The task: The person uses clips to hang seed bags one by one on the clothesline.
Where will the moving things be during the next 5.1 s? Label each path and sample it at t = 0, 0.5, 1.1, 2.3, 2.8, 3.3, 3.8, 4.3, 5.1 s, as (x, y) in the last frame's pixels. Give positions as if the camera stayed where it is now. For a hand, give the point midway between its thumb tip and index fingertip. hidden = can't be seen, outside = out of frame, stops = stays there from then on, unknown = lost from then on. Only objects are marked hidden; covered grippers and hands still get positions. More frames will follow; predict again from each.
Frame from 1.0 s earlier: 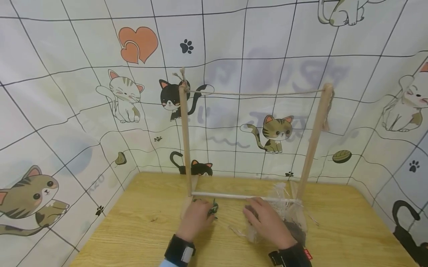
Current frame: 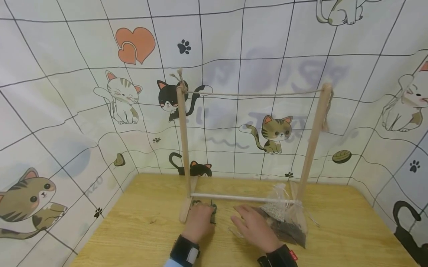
green plastic clip: hidden (213, 210) (229, 212) (226, 210) (225, 210) (225, 211) (224, 213) (223, 213) (211, 180)
mesh bag of pale seeds: (277, 206) (277, 206) (277, 206) (277, 206) (277, 206) (271, 203) (269, 203) (268, 203) (247, 199)
left hand: (213, 220) (219, 214) (231, 208) (227, 208) (226, 209) (226, 209) (225, 213) (224, 213) (212, 179)
right hand: (234, 212) (233, 211) (230, 213) (259, 202) (281, 199) (283, 198) (275, 204) (276, 204) (255, 190)

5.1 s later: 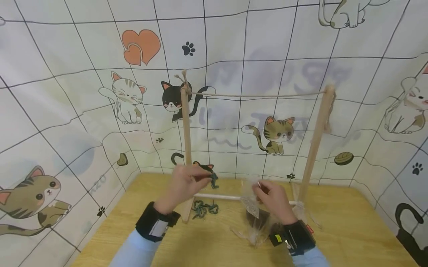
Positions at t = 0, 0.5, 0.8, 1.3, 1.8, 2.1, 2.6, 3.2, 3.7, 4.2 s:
green plastic clip: (213, 179) (205, 116) (202, 94) (199, 95) (199, 97) (200, 98) (199, 97) (200, 104) stops
mesh bag of pale seeds: (250, 198) (235, 163) (226, 143) (210, 123) (204, 117) (200, 118) (200, 119) (204, 124) stops
left hand: (215, 179) (206, 112) (202, 87) (198, 85) (199, 88) (202, 93) (203, 98) (197, 104) (202, 145) (211, 183)
right hand: (257, 190) (239, 153) (231, 132) (215, 111) (207, 103) (205, 103) (206, 108) (248, 122) (276, 152) (275, 183)

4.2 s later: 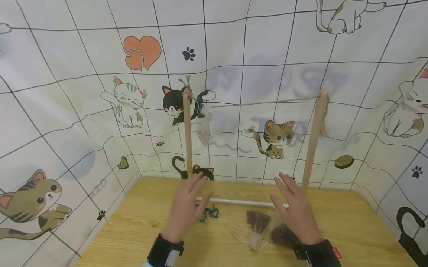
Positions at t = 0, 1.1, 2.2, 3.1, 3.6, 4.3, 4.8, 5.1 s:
green plastic clip: (213, 212) (213, 212) (214, 212) (221, 209) (229, 206) stops
left hand: (211, 186) (206, 200) (215, 218) (221, 216) (229, 213) (231, 203) stops
right hand: (275, 186) (261, 207) (229, 216) (232, 210) (235, 209) (236, 206) (244, 204) (260, 212)

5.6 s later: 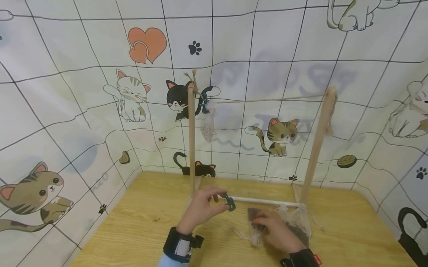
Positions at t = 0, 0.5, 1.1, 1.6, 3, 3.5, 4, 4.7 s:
green plastic clip: (230, 202) (230, 204) (232, 204) (232, 194) (227, 97) (226, 104) (227, 107) (227, 110)
mesh bag of reddish-brown seeds: (256, 221) (254, 220) (258, 216) (254, 209) (242, 135) (236, 127) (234, 126) (232, 132)
left hand: (232, 201) (232, 202) (235, 202) (234, 194) (230, 87) (229, 94) (231, 96) (232, 107)
right hand: (262, 230) (254, 227) (264, 213) (258, 198) (248, 117) (243, 107) (239, 105) (238, 114)

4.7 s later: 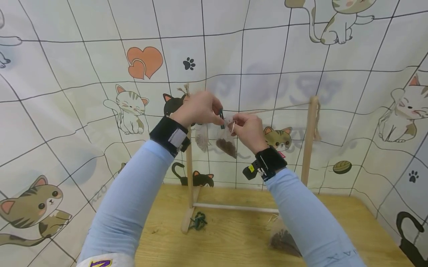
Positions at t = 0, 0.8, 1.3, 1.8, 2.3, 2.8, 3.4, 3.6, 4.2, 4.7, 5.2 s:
green plastic clip: (201, 222) (201, 222) (201, 222) (201, 222) (201, 222) (201, 222) (201, 222) (201, 222) (201, 223) (204, 223) (229, 218)
left hand: (225, 117) (206, 124) (202, 161) (208, 192) (214, 205) (211, 209) (205, 227) (204, 228) (200, 233) (204, 232) (226, 225)
right hand: (232, 123) (252, 139) (284, 168) (289, 193) (284, 207) (268, 214) (241, 221) (234, 223) (233, 224) (233, 223) (237, 217)

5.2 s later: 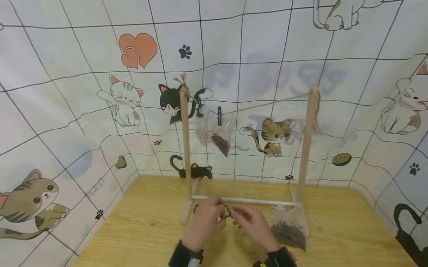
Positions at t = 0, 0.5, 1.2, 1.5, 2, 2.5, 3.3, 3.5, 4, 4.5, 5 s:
green plastic clip: (226, 213) (233, 214) (234, 210) (234, 210) (231, 208) (231, 208) (232, 209) (232, 208) (235, 201) (237, 163) (243, 113)
mesh bag of black seeds: (292, 226) (292, 226) (292, 226) (292, 226) (292, 226) (287, 225) (285, 221) (285, 220) (272, 209) (270, 193) (269, 164)
left hand: (224, 219) (234, 217) (233, 207) (234, 208) (232, 206) (232, 207) (234, 208) (235, 206) (238, 201) (239, 160) (246, 105)
right hand: (235, 211) (238, 212) (238, 210) (238, 210) (279, 204) (303, 210) (293, 210) (290, 207) (277, 197) (270, 175) (268, 147)

